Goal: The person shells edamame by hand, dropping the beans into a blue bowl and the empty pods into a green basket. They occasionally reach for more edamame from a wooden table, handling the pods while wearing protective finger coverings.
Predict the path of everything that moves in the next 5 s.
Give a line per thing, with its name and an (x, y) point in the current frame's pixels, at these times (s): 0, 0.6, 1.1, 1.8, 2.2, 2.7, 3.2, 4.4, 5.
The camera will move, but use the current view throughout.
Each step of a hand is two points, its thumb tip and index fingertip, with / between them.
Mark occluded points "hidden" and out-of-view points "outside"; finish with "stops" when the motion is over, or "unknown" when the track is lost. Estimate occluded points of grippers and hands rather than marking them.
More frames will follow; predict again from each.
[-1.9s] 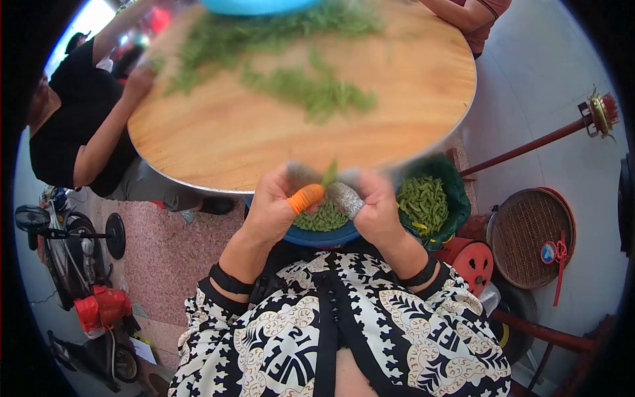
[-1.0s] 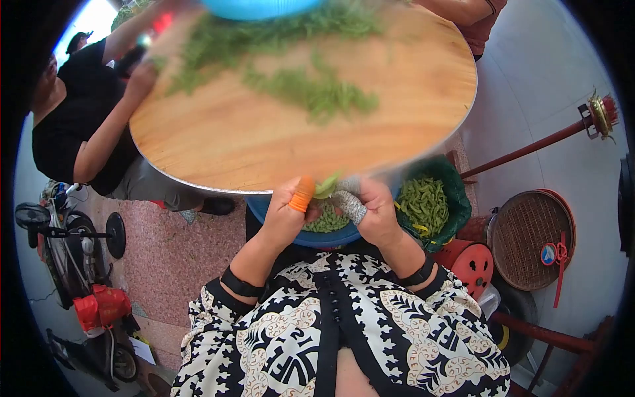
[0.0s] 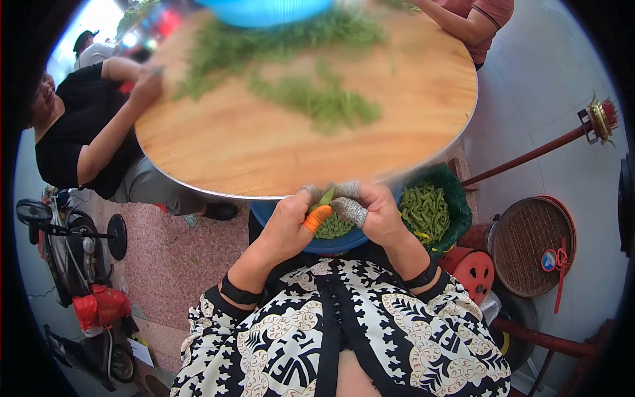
green edamame pod: (325, 198) (329, 202) (326, 204) (316, 206) (351, 201) hidden hidden hidden hidden
green edamame pod: hidden hidden hidden hidden hidden hidden (321, 154) (338, 194) (338, 198)
left hand: (327, 211)/(320, 200) (324, 210)/(321, 217) (325, 212)/(321, 210) (311, 214)/(318, 211) (316, 228)/(316, 220) (326, 116)/(324, 108) (316, 148)/(314, 137) (328, 208)/(324, 200) (331, 207)/(339, 215)
right hand: (338, 205)/(328, 193) (342, 213)/(331, 197) (332, 211)/(324, 202) (328, 217)/(326, 209) (361, 210)/(357, 202) (420, 204)/(420, 195) (349, 191)/(339, 176) (351, 196)/(344, 198) (346, 200)/(341, 199)

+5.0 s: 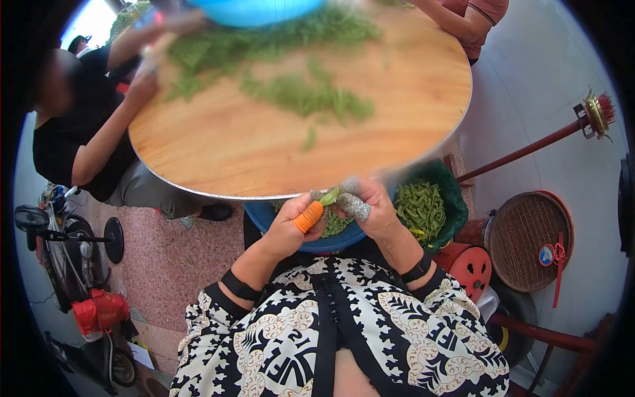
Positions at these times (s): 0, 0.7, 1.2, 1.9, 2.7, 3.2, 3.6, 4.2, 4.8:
small green edamame pod: (310, 139) (310, 139) (310, 139) (310, 139) (310, 139) (314, 131) (379, 148) stops
left hand: (323, 207)/(332, 214) (321, 209)/(313, 200) (302, 185)/(311, 200) (320, 195)/(322, 206) (314, 201)/(312, 191) (324, 136)/(316, 134) (332, 128)/(328, 123) (291, 147)/(289, 146) (286, 147)/(285, 142)
right hand: (339, 199)/(333, 198) (331, 203)/(326, 203) (327, 203)/(321, 199) (325, 208)/(323, 208) (425, 200)/(429, 190) (398, 191)/(398, 174) (436, 185)/(433, 181) (357, 160)/(359, 151) (355, 168)/(353, 166)

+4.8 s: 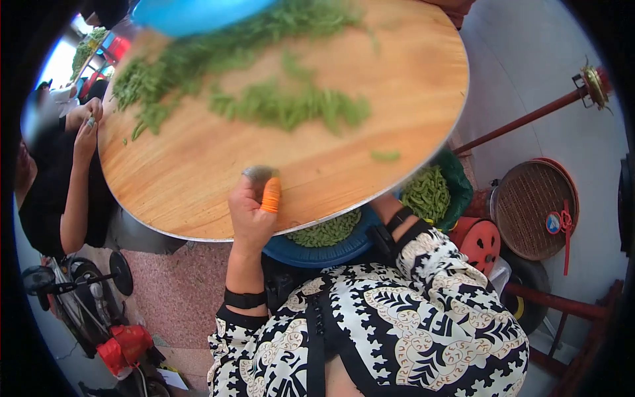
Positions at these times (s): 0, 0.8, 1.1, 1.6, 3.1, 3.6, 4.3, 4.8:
green edamame pod: hidden hidden (272, 178) (335, 248) (330, 249) hidden hidden hidden
left hand: (276, 180)/(274, 174) (274, 183)/(272, 175) (270, 182)/(273, 181) (330, 251)/(329, 252) (327, 250)/(333, 239) (322, 244)/(318, 230) (274, 132)/(268, 131) (328, 236)/(333, 237)
right hand: (355, 174)/(353, 171) (392, 173)/(384, 160) (445, 194)/(441, 183) (353, 255)/(338, 246) (345, 256)/(341, 250) (439, 198)/(442, 183) (383, 218)/(377, 203) (355, 239)/(341, 228)

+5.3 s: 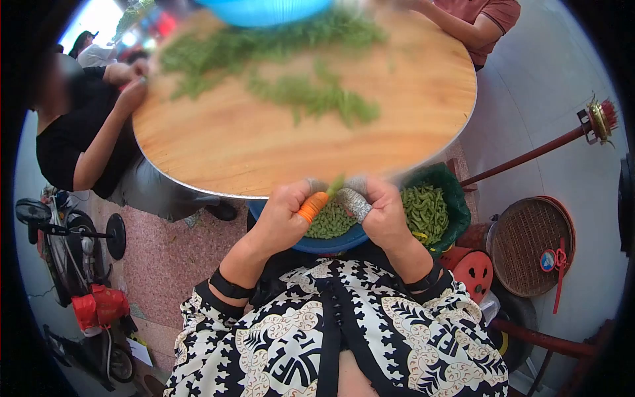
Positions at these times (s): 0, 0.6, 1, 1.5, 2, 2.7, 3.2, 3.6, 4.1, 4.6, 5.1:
green edamame pod: (335, 187) (338, 188) (332, 190) (317, 201) (310, 196) (325, 197) hidden hidden hidden hidden hidden
green edamame pod: hidden hidden hidden hidden hidden hidden hidden (309, 136) (328, 193) (331, 200) (334, 195)
left hand: (324, 199)/(329, 194) (335, 206)/(322, 200) (319, 182)/(333, 199) (317, 187)/(319, 191) (309, 190)/(315, 185) (317, 205)/(325, 192) (287, 118)/(293, 112) (309, 136)/(307, 141) (323, 192)/(326, 192) (327, 207)/(326, 205) (332, 208)/(331, 202)
right hand: (342, 197)/(335, 191) (346, 196)/(336, 194) (341, 198)/(335, 196) (326, 206)/(325, 205) (328, 207)/(321, 198) (343, 205)/(340, 198) (430, 201)/(429, 193) (375, 189)/(370, 178) (344, 200)/(334, 191) (342, 213)/(334, 205) (344, 199)/(342, 186)

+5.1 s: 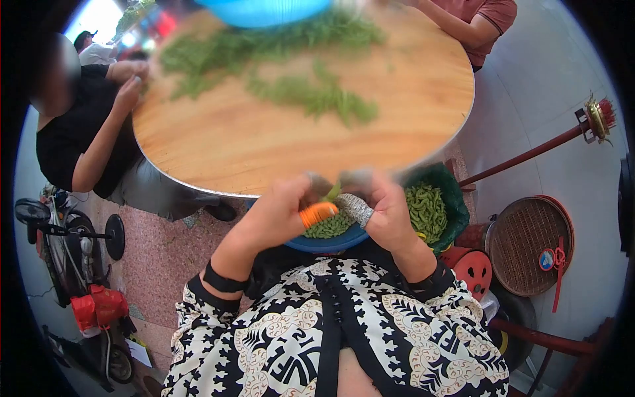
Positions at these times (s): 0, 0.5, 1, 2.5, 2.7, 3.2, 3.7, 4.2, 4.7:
green edamame pod: (333, 193) (331, 193) (333, 195) (323, 199) (325, 196) (318, 195) (317, 200) hidden hidden
bunch of edamame pods: hidden hidden hidden hidden hidden hidden hidden (290, 34) (263, 34)
left hand: (332, 205)/(330, 200) (317, 189)/(327, 199) (332, 209)/(321, 204) (319, 202)/(323, 209) (324, 199)/(323, 202) (319, 195)/(317, 195) (314, 207)/(316, 201) (318, 207)/(322, 200) (299, 170)/(301, 164)
right hand: (343, 197)/(341, 184) (340, 206)/(332, 199) (346, 203)/(337, 202) (329, 209)/(323, 202) (331, 209)/(325, 202) (325, 210)/(321, 206) (327, 210)/(321, 203) (461, 195)/(462, 193) (280, 51)/(282, 48)

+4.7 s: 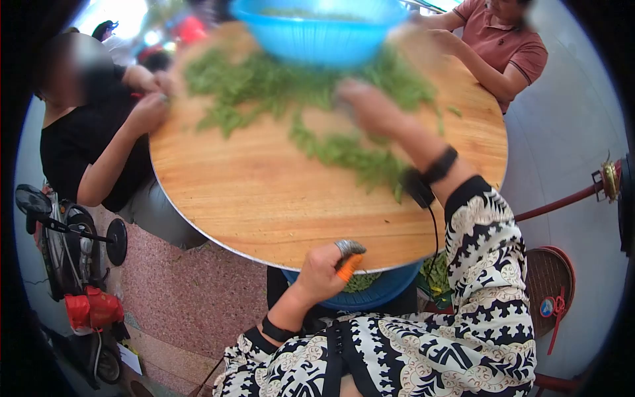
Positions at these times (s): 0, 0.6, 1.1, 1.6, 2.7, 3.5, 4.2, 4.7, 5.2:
bunch of edamame pods: (332, 89) (311, 123) (315, 161) (315, 161) (340, 172) (342, 166) stops
green edamame pod: hidden hidden hidden hidden hidden hidden (297, 206) (378, 297) (386, 292)
left hand: (357, 259)/(359, 252) (360, 261)/(361, 254) (356, 255)/(357, 248) (356, 259)/(357, 251) (357, 260)/(357, 254) (324, 265)/(332, 257) (299, 203)/(300, 203) (379, 308)/(375, 296) (373, 300)/(363, 297)
right hand: (340, 106)/(341, 102) (299, 110)/(300, 105) (332, 110)/(325, 108) (260, 112)/(258, 112) (325, 149)/(322, 146) (398, 248)/(399, 241) (399, 260)/(401, 247) (397, 301)/(388, 289) (394, 304)/(388, 300)

